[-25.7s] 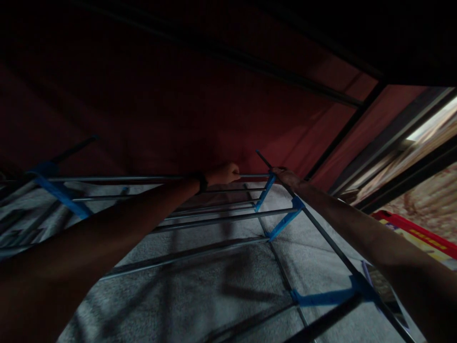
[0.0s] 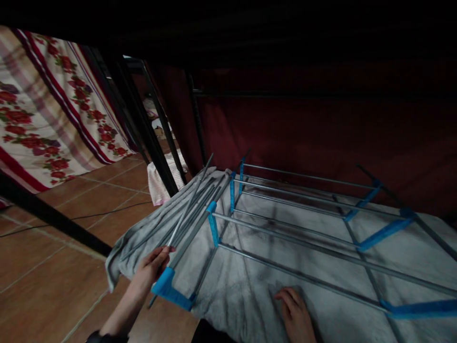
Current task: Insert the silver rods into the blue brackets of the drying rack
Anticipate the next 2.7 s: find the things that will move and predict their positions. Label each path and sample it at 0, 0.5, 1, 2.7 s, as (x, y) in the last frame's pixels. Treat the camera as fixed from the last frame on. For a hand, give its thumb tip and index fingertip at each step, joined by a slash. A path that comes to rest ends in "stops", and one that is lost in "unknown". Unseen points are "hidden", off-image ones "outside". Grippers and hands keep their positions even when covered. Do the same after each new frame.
silver rod: (185, 215) hidden hidden (305, 225)
drying rack with blue brackets: (296, 238) (296, 238) (296, 238) (294, 252)
right hand: (285, 302)/(276, 300) (283, 306)/(270, 303) outside (269, 216)/(268, 216)

